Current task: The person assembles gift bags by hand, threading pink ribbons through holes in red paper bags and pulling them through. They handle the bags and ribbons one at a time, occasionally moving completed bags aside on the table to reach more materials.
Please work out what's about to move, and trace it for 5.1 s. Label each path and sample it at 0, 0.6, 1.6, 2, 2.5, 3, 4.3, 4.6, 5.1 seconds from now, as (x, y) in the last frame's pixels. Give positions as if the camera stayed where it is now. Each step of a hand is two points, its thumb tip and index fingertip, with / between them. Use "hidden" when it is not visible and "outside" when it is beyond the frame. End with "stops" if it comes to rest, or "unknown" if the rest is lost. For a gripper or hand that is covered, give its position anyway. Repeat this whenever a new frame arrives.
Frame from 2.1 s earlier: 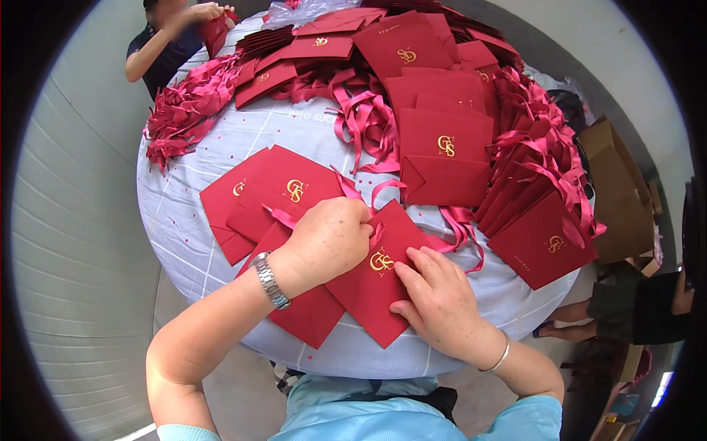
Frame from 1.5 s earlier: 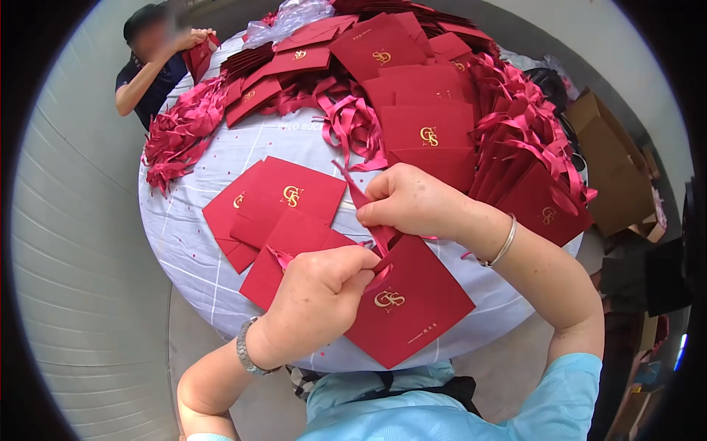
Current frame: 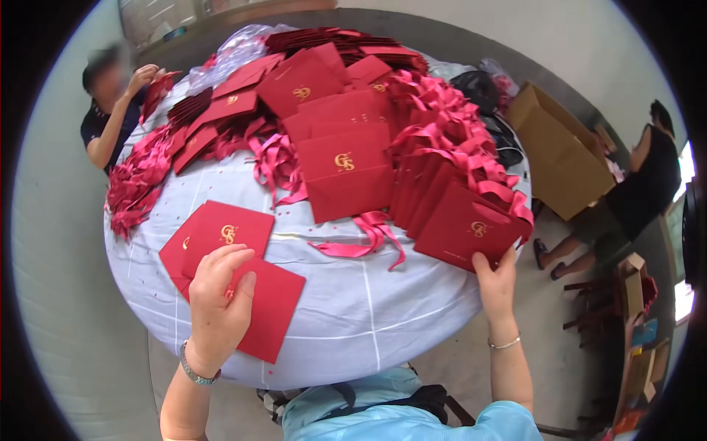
red paper gift bag with gold logo: (470, 229) (451, 226) stops
pink satin ribbon: (351, 248) (351, 248) (292, 268) (335, 284) (308, 261) (279, 253) (281, 262) (277, 258) (268, 256)
left hand: (245, 275)/(246, 252) (205, 303)/(200, 286) (228, 306)/(212, 286) (242, 275)/(245, 262) (250, 279)/(262, 270) (250, 282)/(261, 270) (248, 282)/(259, 278) stops
right hand: (479, 253)/(496, 230) (469, 253)/(480, 233) (297, 330)/(284, 327) (273, 304)/(265, 296) (275, 276)/(273, 268) (266, 273)/(261, 267) (267, 271)/(263, 265) (266, 270)/(261, 264) (267, 277)/(257, 272)

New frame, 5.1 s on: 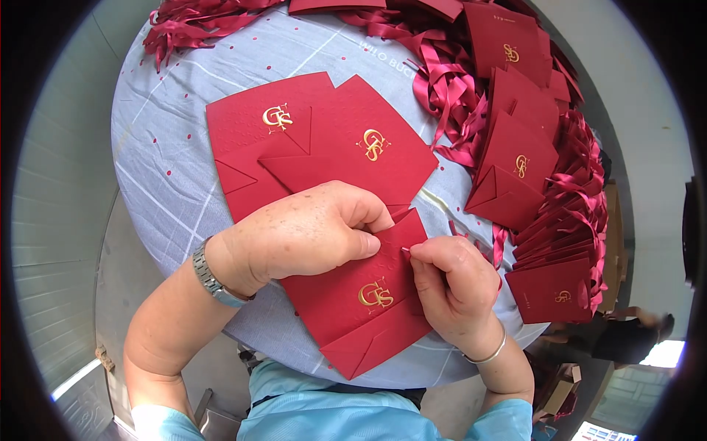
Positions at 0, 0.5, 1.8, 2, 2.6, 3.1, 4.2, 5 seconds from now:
red paper gift bag with gold logo: (362, 298) (362, 298) (368, 296) (368, 295) (367, 293) (366, 292) (388, 332) (389, 333)
pink satin ribbon: (497, 276) (497, 264) (412, 254) (407, 248) (411, 245) (403, 242) (430, 255) (383, 249)
left hand: (372, 250)/(388, 247) (375, 252)/(398, 247) (377, 247)/(389, 238) (378, 248)/(390, 240) (371, 259)/(387, 247) (376, 257)/(395, 241) (409, 268)/(419, 254) (308, 243)/(336, 218)
right hand: (414, 259)/(417, 253) (416, 263)/(417, 254) (423, 261)/(424, 254) (417, 257)/(418, 251) (418, 250)/(421, 244) (417, 253)/(415, 242) (414, 288)/(435, 261) (431, 278)/(429, 263)

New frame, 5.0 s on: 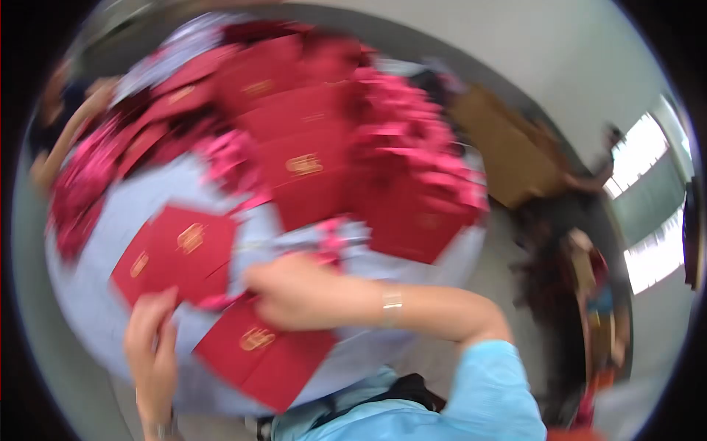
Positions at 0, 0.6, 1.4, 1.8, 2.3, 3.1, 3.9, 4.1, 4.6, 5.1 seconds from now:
red paper gift bag with gold logo: (265, 351) (270, 344) (241, 318) (245, 340) (236, 303) (241, 311) (242, 310) (233, 308) (245, 306) (238, 300)
pink satin ribbon: (221, 301) (334, 258) (357, 295) (275, 326) (233, 253) (241, 259) (234, 258) (225, 253) (229, 249) (238, 241)
left hand: (176, 322)/(179, 301) (226, 342)/(223, 324) (190, 318)/(184, 313) (197, 315)/(194, 317) (219, 289)/(216, 284) (216, 308)/(220, 298) (220, 311)/(220, 300) (214, 307)/(213, 295) (217, 299)/(217, 293) (211, 286)/(222, 279)
right hand: (269, 298)/(263, 289) (288, 302)/(285, 286) (398, 321)/(370, 303) (280, 324)/(266, 316) (235, 318)/(225, 310) (240, 302)/(232, 296) (234, 298)/(235, 296) (223, 293)/(227, 292) (230, 290)/(232, 286) (232, 297)/(222, 277)

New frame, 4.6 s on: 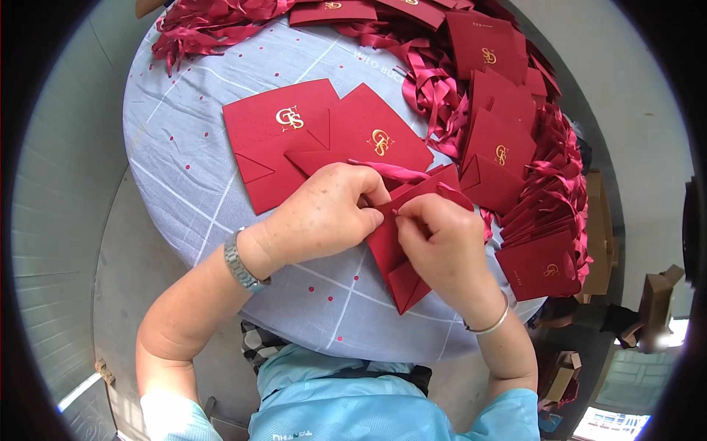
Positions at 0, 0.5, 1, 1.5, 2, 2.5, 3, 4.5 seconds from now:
red paper gift bag with gold logo: (409, 245) (417, 238) (437, 204) (413, 219) (415, 224) (408, 232) (439, 242) (452, 218)
pink satin ribbon: (409, 175) (435, 178) (421, 176) (390, 179) (367, 169) (374, 192) (345, 148) (345, 148)
left hand: (378, 218)/(380, 211) (397, 204)/(408, 204) (375, 210)/(386, 204) (320, 140)/(322, 136) (289, 98)/(297, 79) (345, 121)/(348, 122) (432, 219)/(456, 178) (426, 247)/(442, 201)
right hand: (403, 219)/(407, 216) (409, 229)/(417, 204) (404, 259)/(412, 229) (403, 309)/(416, 276) (402, 310)/(416, 279) (403, 314)/(416, 285) (405, 312)/(414, 300) (447, 289)/(449, 285)

